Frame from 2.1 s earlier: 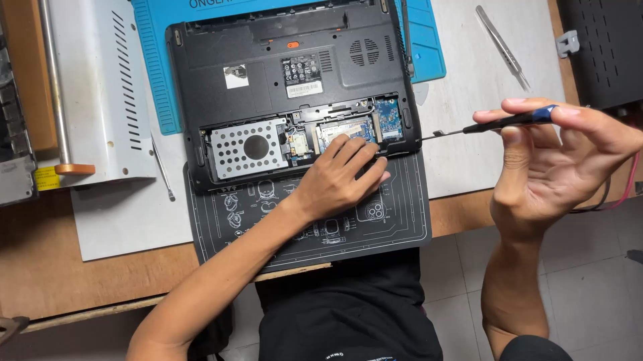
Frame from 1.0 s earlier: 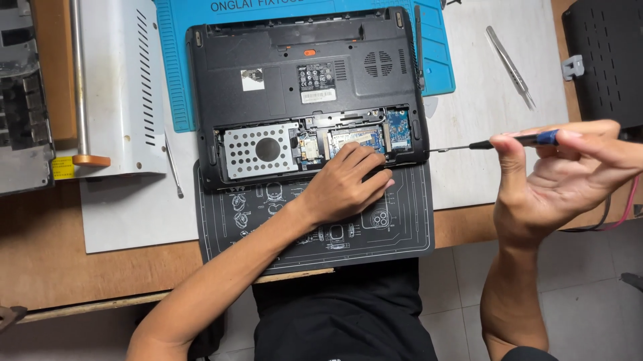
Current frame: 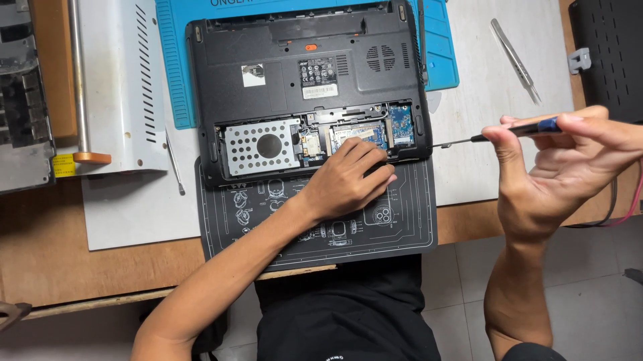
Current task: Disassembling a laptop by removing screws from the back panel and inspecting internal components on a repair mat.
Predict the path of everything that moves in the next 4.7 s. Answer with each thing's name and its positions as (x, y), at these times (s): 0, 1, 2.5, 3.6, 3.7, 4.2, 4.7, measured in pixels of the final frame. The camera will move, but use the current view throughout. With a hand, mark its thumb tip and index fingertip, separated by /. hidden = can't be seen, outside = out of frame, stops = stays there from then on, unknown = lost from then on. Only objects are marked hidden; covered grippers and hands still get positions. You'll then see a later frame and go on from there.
black precision screwdriver with blue cap: (497, 134) (522, 97) (440, 83) (430, 77) (430, 83) (432, 73) (428, 89)
left hand: (395, 175)/(386, 171) (395, 174)/(386, 171) (395, 174)/(385, 172) (405, 204)/(395, 204) (405, 205)/(394, 205) stops
right hand: (488, 119)/(572, 123) (530, 87)/(609, 87) (421, 79)/(483, 68) (450, 62)/(477, 55) (426, 71)/(487, 64) (449, 58)/(479, 50) (423, 89)/(479, 74)

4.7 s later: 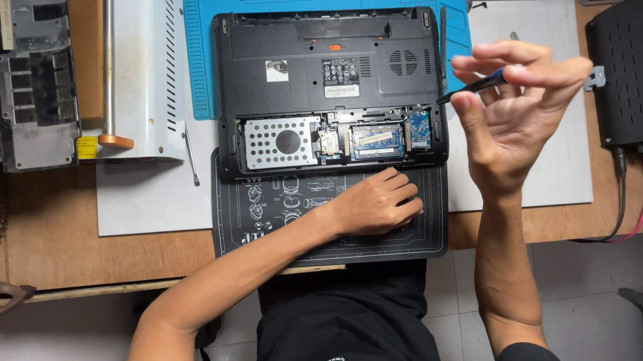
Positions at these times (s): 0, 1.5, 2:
black precision screwdriver with blue cap: (464, 91) (494, 102) (482, 111)
left hand: (421, 206)/(405, 206) (396, 147)/(387, 129) (387, 144)/(379, 142)
right hand: (458, 92)/(520, 79) (508, 93)/(598, 63) (496, 103)/(582, 81)

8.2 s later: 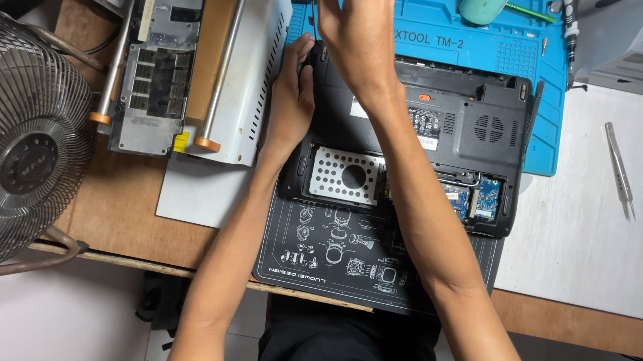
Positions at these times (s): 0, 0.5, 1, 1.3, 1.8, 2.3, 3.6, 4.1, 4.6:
black precision screwdriver with blue cap: (314, 14) (309, 26) (302, 43) (277, 96) (285, 109) (301, 108) hidden hidden hidden
left hand: (304, 68)/(308, 36) (306, 67)/(306, 35) (296, 79)/(304, 36) (305, 64)/(306, 32) (313, 64)/(316, 35) (313, 71)/(320, 41) (305, 75)/(323, 51) stops

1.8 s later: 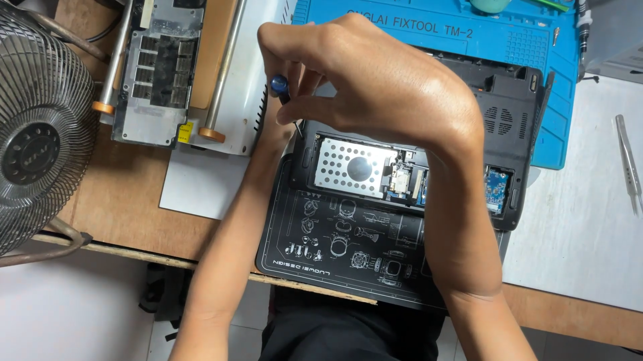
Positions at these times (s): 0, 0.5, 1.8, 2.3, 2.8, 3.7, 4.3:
black precision screwdriver with blue cap: (286, 101) (303, 101) hidden hidden hidden hidden hidden
left hand: (315, 56)/(318, 25) (315, 62)/(322, 31) (306, 67)/(325, 42) stops
right hand: (283, 121)/(298, 89) (288, 117)/(307, 55) (337, 159)/(296, 168) (337, 163)/(315, 176) (285, 170)/(304, 154) (311, 185)/(291, 183) (319, 181)/(294, 187)

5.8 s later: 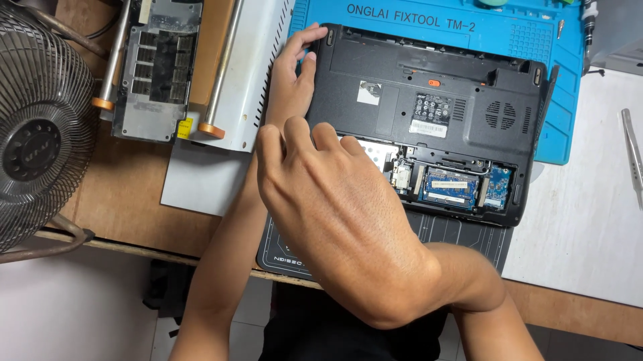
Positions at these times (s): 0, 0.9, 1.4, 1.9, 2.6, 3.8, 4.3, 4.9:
right hand: (296, 165)/(287, 168) (290, 192)/(260, 175) (286, 186)/(256, 176) (297, 194)/(259, 166) (313, 176)/(295, 170) (313, 171)/(302, 172) (294, 175)/(298, 192) (266, 206)/(274, 186)

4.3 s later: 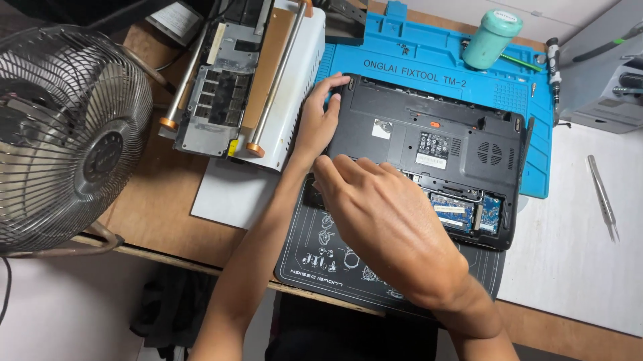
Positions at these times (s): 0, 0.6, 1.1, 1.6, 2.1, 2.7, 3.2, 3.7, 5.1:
black precision screwdriver with blue cap: hidden (313, 198) (332, 137) (452, 56) (439, 54) (420, 61) (489, 140) (569, 231) (552, 254)
left hand: (335, 96)/(351, 79) (334, 96)/(348, 78) (335, 95)/(349, 78) (371, 107)/(379, 98) (382, 114)/(383, 116) (383, 118)/(385, 111) (346, 92)/(373, 95) (375, 111)/(383, 109) (377, 111)/(385, 110)
right hand: (335, 184)/(337, 197) (310, 209)/(319, 192) (340, 146)/(327, 108) (468, 33)/outside (457, 26)/(507, 10) (432, 40)/(479, 24) unknown

